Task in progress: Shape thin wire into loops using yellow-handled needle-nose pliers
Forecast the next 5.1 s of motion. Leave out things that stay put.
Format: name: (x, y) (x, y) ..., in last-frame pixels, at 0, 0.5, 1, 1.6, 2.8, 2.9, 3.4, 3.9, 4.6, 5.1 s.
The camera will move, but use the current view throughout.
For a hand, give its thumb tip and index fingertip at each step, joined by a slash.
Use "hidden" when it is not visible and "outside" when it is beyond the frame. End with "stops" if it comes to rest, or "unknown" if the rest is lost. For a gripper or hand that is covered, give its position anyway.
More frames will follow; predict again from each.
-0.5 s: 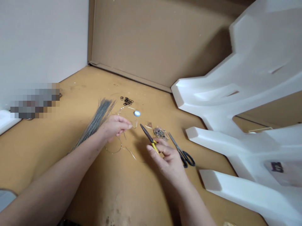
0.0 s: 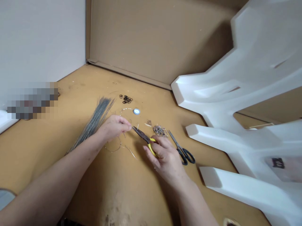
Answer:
yellow-handled needle-nose pliers: (149, 141) (148, 142) (148, 141) (150, 143) (153, 142) (153, 142) (153, 142) stops
left hand: (130, 128)/(130, 128) (130, 128)/(129, 130) (130, 129)/(129, 130) (132, 133)/(127, 130) (134, 130)/(127, 129) (134, 130)/(128, 128) (134, 130)/(133, 129) (135, 132)/(135, 131) stops
right hand: (145, 145)/(147, 152) (146, 145)/(148, 153) (145, 145)/(148, 154) (152, 143)/(151, 153) (149, 144)/(152, 149) (149, 144)/(151, 149) (149, 145)/(152, 150) (150, 148)/(153, 154) stops

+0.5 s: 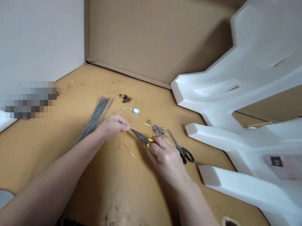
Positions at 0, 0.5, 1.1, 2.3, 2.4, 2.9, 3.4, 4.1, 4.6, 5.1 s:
yellow-handled needle-nose pliers: (147, 141) (148, 141) (150, 142) (151, 140) (151, 140) (153, 141) (154, 143) (153, 141) (152, 143) (151, 143)
left hand: (129, 128)/(128, 129) (129, 129)/(129, 129) (132, 133)/(127, 130) (134, 129)/(127, 128) (134, 129)/(128, 128) (134, 129)/(132, 128) (134, 131)/(134, 131) stops

